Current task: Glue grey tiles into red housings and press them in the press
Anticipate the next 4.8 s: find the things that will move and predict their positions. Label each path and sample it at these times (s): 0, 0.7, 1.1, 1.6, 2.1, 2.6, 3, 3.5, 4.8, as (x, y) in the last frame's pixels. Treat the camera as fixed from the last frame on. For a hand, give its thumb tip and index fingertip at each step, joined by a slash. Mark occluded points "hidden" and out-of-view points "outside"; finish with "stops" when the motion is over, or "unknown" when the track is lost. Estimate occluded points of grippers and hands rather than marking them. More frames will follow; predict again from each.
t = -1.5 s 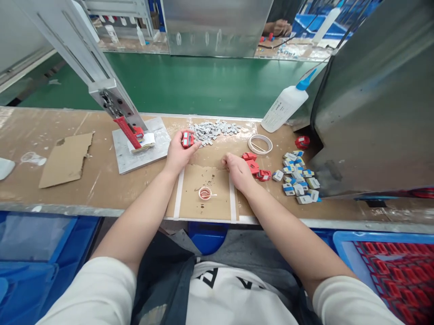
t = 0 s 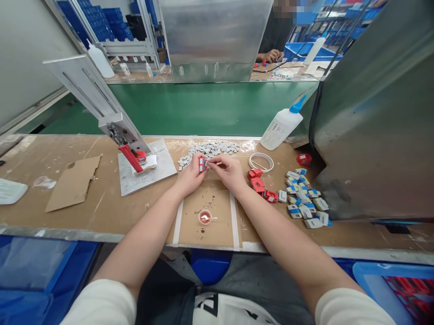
right hand: (209, 164)/(208, 164) (207, 167)/(211, 171) (207, 174)/(208, 179) (206, 173)/(212, 181) (205, 171)/(210, 180) (205, 171)/(210, 179) (205, 175)/(209, 181) (205, 171)/(210, 178) (209, 219)/(226, 221)

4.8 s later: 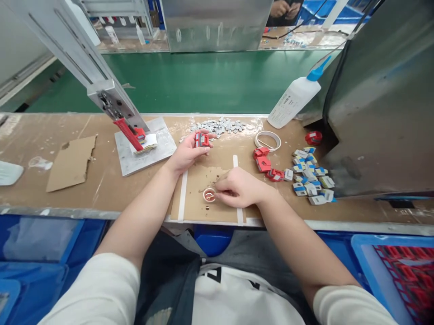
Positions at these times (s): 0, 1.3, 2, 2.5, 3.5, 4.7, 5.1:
red housing with grey windows: (202, 140) (212, 157) (213, 156) (211, 155) (212, 156) (206, 145) (205, 144)
thin glue stick: (213, 193) (226, 153) (227, 156) (212, 190) (225, 152) (212, 193) (212, 193)
left hand: (211, 150)/(209, 134) (220, 172)/(216, 155) (221, 169)/(216, 151) (220, 168)/(220, 151) (221, 169)/(219, 152) (218, 155)/(215, 141) (217, 153)/(216, 141)
right hand: (214, 197)/(231, 198) (229, 149)/(239, 160) (229, 152)/(241, 163) (211, 187)/(227, 189) (229, 147)/(240, 159) (248, 168)/(252, 174) (299, 169)/(294, 164)

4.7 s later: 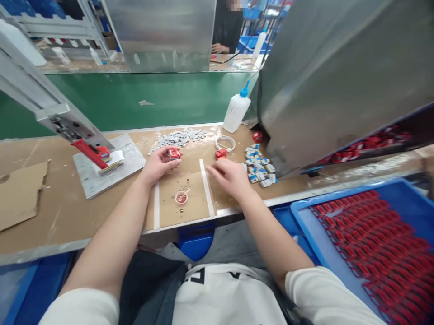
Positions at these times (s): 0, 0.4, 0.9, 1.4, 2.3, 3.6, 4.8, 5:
red housing with grey windows: (173, 154) (172, 153) (166, 160) (168, 162) (175, 164) (171, 228) (75, 185) (71, 184)
white, yellow and blue plastic piece: hidden hidden (201, 143) (190, 154) (181, 164) (168, 216) hidden hidden
red press lever: (91, 154) (91, 154) (91, 154) (91, 154) (91, 154) (91, 154) outside (17, 78)
left hand: (184, 161)/(181, 150) (182, 159)/(181, 150) (159, 153)/(179, 149) (161, 145)/(185, 152) (171, 150)/(188, 159) (175, 239)/(151, 222) (60, 184)/(84, 195) (57, 183)/(80, 192)
right hand: (210, 168)/(216, 173) (252, 163)/(248, 160) (202, 146)/(197, 141) (187, 159)/(183, 148) (180, 168)/(174, 157) (171, 241)/(173, 212) outside (70, 122)/(74, 115)

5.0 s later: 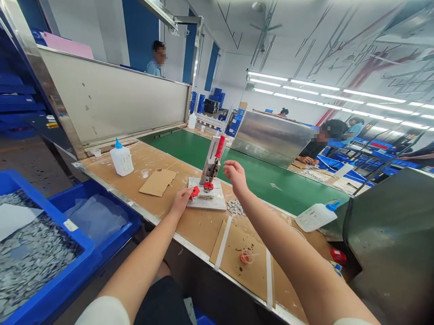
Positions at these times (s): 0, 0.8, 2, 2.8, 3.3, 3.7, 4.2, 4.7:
red housing with grey windows: (195, 191) (186, 188) (207, 186) (209, 187) stops
red press lever: (220, 147) (220, 147) (222, 153) (219, 190) (216, 189) (221, 185) (218, 189) (220, 185)
left hand: (193, 188)/(192, 198) (183, 182)/(190, 189) (211, 192)/(208, 187) (213, 193)/(211, 186) stops
right hand: (223, 168)/(221, 164) (258, 180)/(257, 183) (218, 155)/(218, 155) (217, 189)/(212, 186) (212, 187)/(210, 189) (216, 181)/(213, 190) (214, 187)/(210, 193) (215, 182)/(213, 191)

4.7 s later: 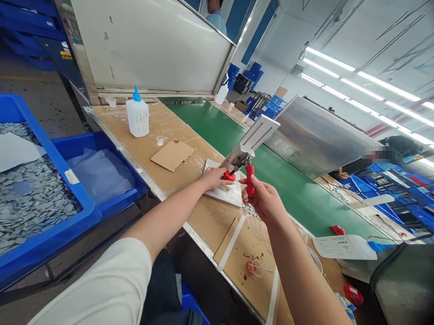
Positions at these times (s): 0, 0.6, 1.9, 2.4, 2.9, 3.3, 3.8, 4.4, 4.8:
red press lever: (250, 180) (239, 182) (245, 181) (247, 182) (238, 183) (236, 182) (251, 179) (250, 180) (245, 182)
right hand: (250, 176)/(239, 184) (233, 182)/(232, 189) (243, 178)/(242, 194) (244, 178)/(244, 195) (233, 182)/(231, 190) (229, 181)/(226, 183) (251, 174)/(254, 197) (247, 177)/(248, 197) (242, 181)/(244, 197)

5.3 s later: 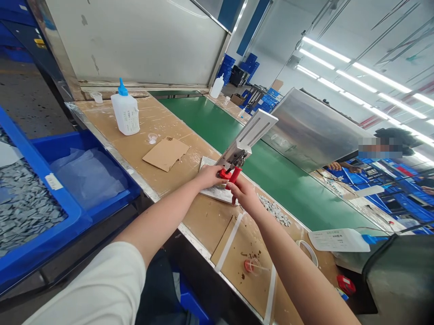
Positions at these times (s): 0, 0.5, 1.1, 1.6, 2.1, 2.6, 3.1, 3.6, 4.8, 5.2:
red housing with grey windows: hidden hidden (312, 287) (277, 232) (268, 224) (272, 227) (271, 226) (268, 233) (262, 209) (258, 213)
thin glue stick: (257, 266) (257, 266) (257, 266) (257, 266) (257, 266) (259, 259) (270, 262) (289, 253) (261, 262) (261, 262)
left hand: (229, 182)/(226, 174) (226, 183)/(227, 170) (266, 213)/(257, 212) (286, 240)/(276, 228) (269, 234)/(271, 222) (276, 239)/(275, 226) (276, 240)/(271, 223) (274, 252)/(270, 234) (270, 222)/(265, 208) (263, 221)/(264, 215)
right hand: (226, 183)/(226, 187) (268, 204)/(271, 222) (306, 291)/(314, 288) (278, 244)/(279, 230) (280, 265)/(278, 273) (263, 258)/(268, 270) (273, 264)/(282, 279) (308, 255)/(302, 271) (271, 222)/(269, 221) (264, 217)/(263, 216)

